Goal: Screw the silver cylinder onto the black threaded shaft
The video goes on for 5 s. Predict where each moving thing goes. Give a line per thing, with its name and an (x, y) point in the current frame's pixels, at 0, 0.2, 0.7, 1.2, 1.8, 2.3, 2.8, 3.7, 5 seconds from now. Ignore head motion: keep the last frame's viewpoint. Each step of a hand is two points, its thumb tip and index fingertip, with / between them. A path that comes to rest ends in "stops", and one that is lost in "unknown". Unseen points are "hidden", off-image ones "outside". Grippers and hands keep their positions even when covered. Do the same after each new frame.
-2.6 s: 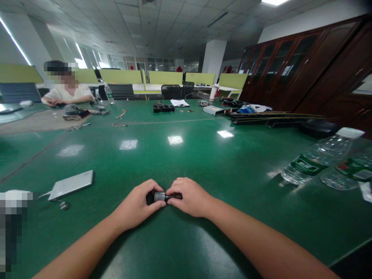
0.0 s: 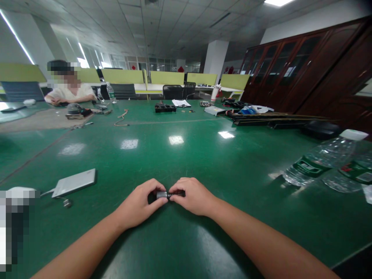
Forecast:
black and dark red tube cap: (179, 193) (178, 194) (177, 196) (179, 195) (182, 194) (185, 192) (193, 187) (175, 194) (177, 196)
right hand: (170, 198)/(167, 196) (171, 200)/(168, 198) (171, 201)/(168, 198) (173, 200)/(169, 198) (176, 201)/(174, 198) (179, 199)/(177, 197) (189, 195)/(186, 191) (168, 200)/(165, 196) (170, 200)/(167, 197)

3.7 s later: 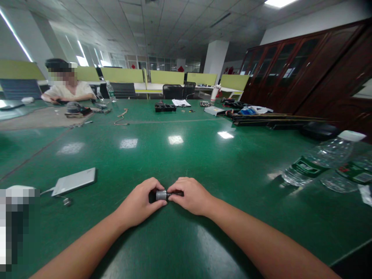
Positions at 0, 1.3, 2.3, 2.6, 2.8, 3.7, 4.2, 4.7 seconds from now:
black and dark red tube cap: (177, 193) (178, 195) (183, 193) (187, 191) (189, 189) (179, 192) (179, 195) (178, 196)
right hand: (169, 199)/(166, 195) (172, 199)/(169, 196) (177, 199)/(174, 196) (180, 198)/(177, 196) (184, 195)/(181, 192) (172, 199)/(168, 195) stops

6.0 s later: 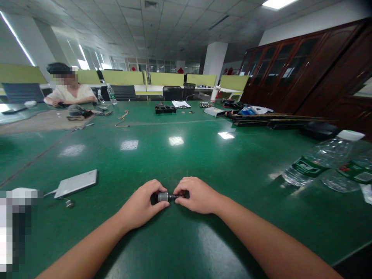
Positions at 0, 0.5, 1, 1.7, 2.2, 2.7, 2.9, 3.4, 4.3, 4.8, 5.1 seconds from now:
black and dark red tube cap: (183, 195) (189, 191) (190, 190) (180, 194) (179, 195) (181, 195) (181, 194) (186, 192) (192, 189) (185, 193) (181, 195)
right hand: (177, 201)/(175, 199) (183, 200)/(182, 196) (185, 199)/(183, 195) (174, 200)/(170, 197) (172, 201)/(170, 197) (174, 201)/(173, 197) (175, 200)/(173, 197) (180, 199)/(179, 197) (188, 195)/(187, 193) (178, 200)/(174, 195) (174, 200)/(170, 197)

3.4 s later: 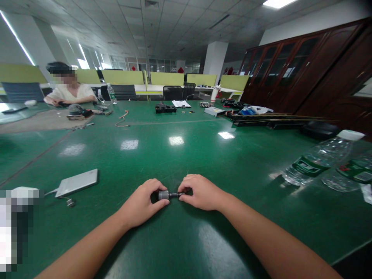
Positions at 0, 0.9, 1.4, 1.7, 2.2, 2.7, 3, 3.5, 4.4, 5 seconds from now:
black and dark red tube cap: (187, 191) (193, 188) (185, 192) (182, 194) (180, 196) (180, 195) (181, 194) (184, 194) (195, 189) (182, 193)
right hand: (181, 198)/(180, 196) (189, 194)/(187, 192) (179, 199)/(174, 194) (175, 199)/(171, 196) (174, 201)/(171, 197) (174, 200)/(171, 197) (175, 199)/(173, 198) (178, 200)/(177, 198) (191, 197)/(188, 195) (176, 201)/(173, 195)

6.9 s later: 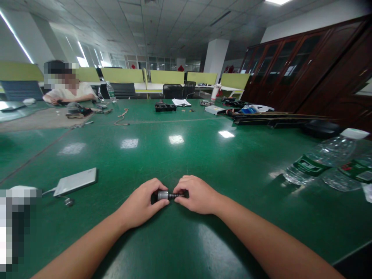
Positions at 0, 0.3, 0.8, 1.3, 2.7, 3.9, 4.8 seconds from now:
black and dark red tube cap: (183, 194) (187, 192) (193, 189) (190, 190) (180, 194) (194, 188) (181, 192)
right hand: (177, 200)/(175, 198) (180, 200)/(178, 198) (190, 197)/(187, 195) (183, 198)/(181, 196) (175, 201)/(172, 198) (191, 197)/(187, 193) (172, 196)/(169, 194)

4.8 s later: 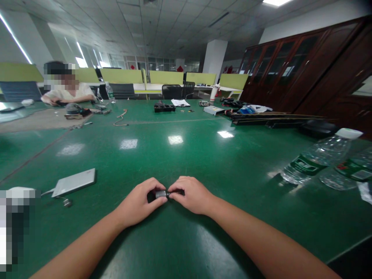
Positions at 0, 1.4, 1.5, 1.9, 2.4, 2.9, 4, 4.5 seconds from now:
black and dark red tube cap: (178, 192) (180, 194) (180, 193) (185, 192) (190, 189) (179, 192) stops
right hand: (170, 196)/(167, 194) (174, 200)/(170, 198) (175, 200)/(171, 198) (180, 200)/(176, 198) (185, 198)/(181, 195) (170, 198)/(168, 196) (172, 200)/(168, 197) (175, 200)/(173, 197)

